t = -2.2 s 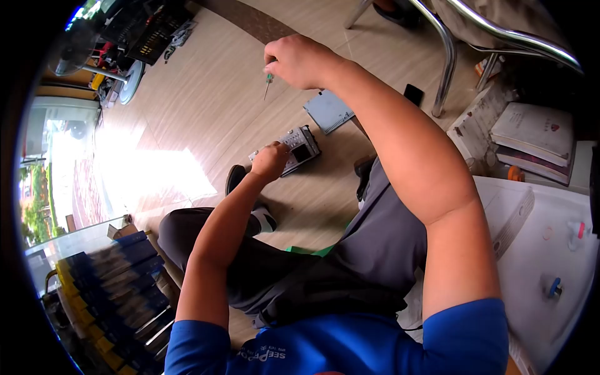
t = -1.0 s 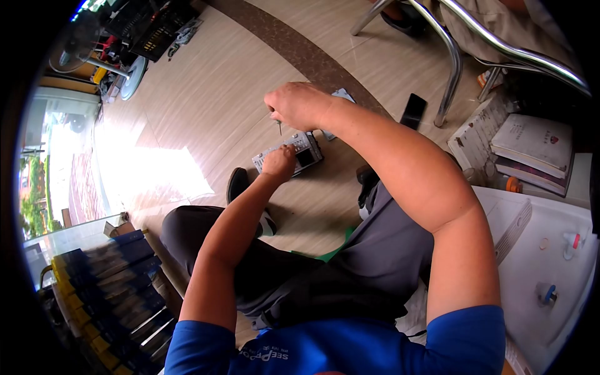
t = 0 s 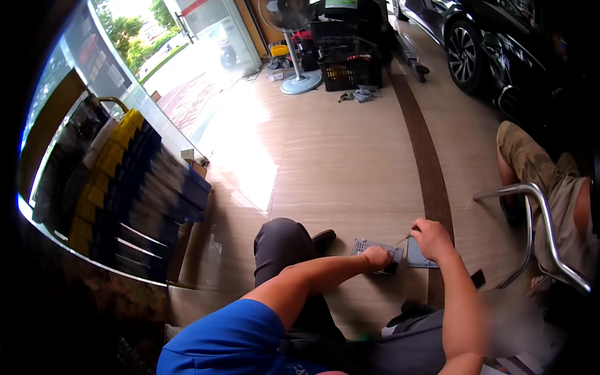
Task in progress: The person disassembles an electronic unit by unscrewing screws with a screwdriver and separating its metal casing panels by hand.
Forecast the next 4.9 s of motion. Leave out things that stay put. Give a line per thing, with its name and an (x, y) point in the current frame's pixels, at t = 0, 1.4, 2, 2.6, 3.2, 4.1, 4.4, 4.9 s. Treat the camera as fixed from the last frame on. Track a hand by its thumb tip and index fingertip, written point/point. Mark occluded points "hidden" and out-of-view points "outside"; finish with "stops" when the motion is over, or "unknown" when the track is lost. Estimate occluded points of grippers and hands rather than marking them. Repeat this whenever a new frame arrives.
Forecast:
small green-handled screwdriver: (408, 237) (401, 233) (419, 207) (397, 225) (367, 321) stops
left hand: (386, 261)/(385, 260) (391, 254)/(388, 254) (386, 181)/(386, 187) (380, 176)/(383, 181) (389, 186)/(390, 192) (397, 200)/(396, 207) (396, 204)/(398, 208) (387, 228)/(389, 219)
right hand: (412, 233)/(415, 228) (411, 237)/(412, 231) (431, 205)/(431, 205) (374, 234)/(374, 227) (395, 195)/(390, 196) (401, 202)/(399, 202) (401, 206)/(400, 207) (422, 247)/(425, 247)

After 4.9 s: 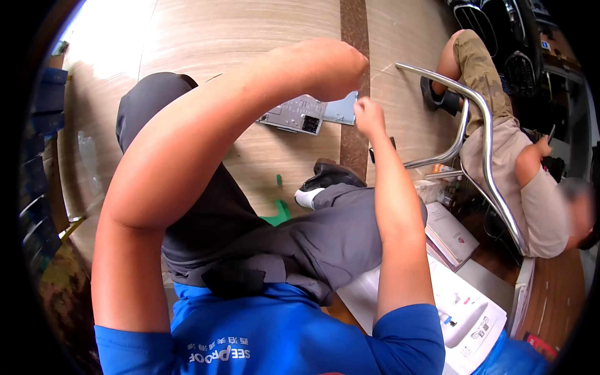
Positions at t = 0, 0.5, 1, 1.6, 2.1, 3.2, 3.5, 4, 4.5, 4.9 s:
small green-handled screwdriver: (279, 184) (279, 184) (279, 184) (279, 184) hidden (318, 102) (300, 101) (301, 92) (304, 94) (290, 94)
left hand: (352, 85)/(350, 70) (303, 69)/(304, 55) (300, 61)/(305, 46) (304, 63)/(294, 54) (296, 54)/(299, 36) (277, 78)/(283, 57) (265, 84)/(269, 62) (249, 99)/(248, 88) (250, 82)/(251, 74) (257, 90)/(260, 83)
right hand: (356, 104)/(357, 105) (330, 134)/(330, 135) (336, 119)/(335, 120) (281, 169)/(288, 170) (276, 173)/(278, 171) (318, 104)/(319, 96) (303, 106)/(301, 98) (302, 93)/(301, 86) (306, 98)/(304, 89) (290, 94)/(292, 91)

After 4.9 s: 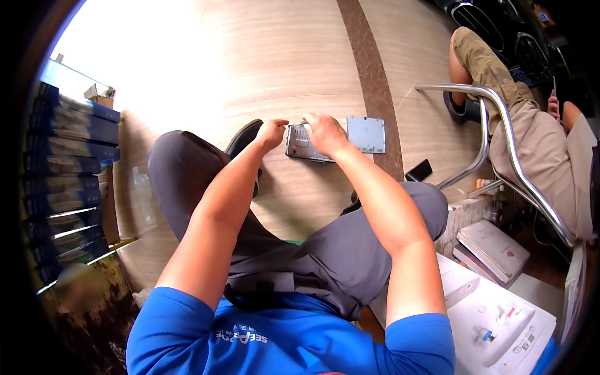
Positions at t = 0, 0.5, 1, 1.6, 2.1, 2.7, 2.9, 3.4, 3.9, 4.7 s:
left hand: (285, 128)/(288, 122) (288, 129)/(291, 127) (294, 128)/(291, 128) (293, 131)/(290, 128) (296, 135)/(290, 129) (298, 132)/(293, 125) stops
right hand: (305, 125)/(307, 123) (303, 127)/(303, 121) (297, 125)/(296, 123) (289, 129)/(289, 128) (294, 127)/(292, 126) (290, 124)/(293, 121) (288, 127)/(288, 122) (292, 123)/(298, 120) (288, 124)/(291, 122) (289, 125)/(291, 122)

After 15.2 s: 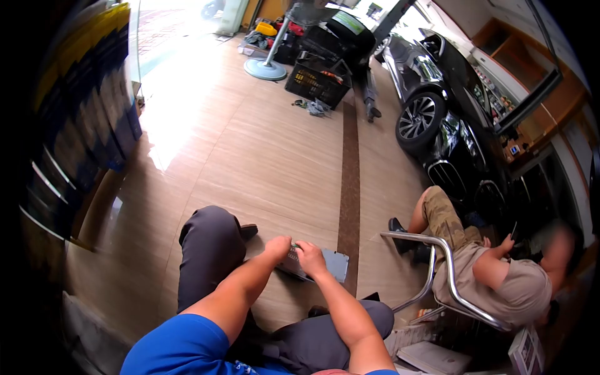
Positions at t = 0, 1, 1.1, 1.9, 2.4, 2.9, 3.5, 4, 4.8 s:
small green-handled screwdriver: (295, 246) (358, 252) (363, 253) (367, 254) (367, 239) (378, 240) (366, 245) (361, 236) (367, 231)
left hand: (287, 246)/(286, 245) (287, 247)/(284, 243) (288, 248)/(284, 243) (311, 226)/(307, 224) (359, 212)/(357, 217) (378, 229)/(373, 230) (369, 218)/(366, 221) (361, 218)/(359, 223) (361, 215)/(359, 222)
right hand: (297, 249)/(297, 243) (358, 256)/(359, 250) (364, 257)/(365, 251) (370, 254)/(371, 251) (386, 233)/(377, 235) (388, 228)/(379, 228) (374, 220)/(372, 221) (364, 221)/(362, 222) (362, 222)/(364, 217)

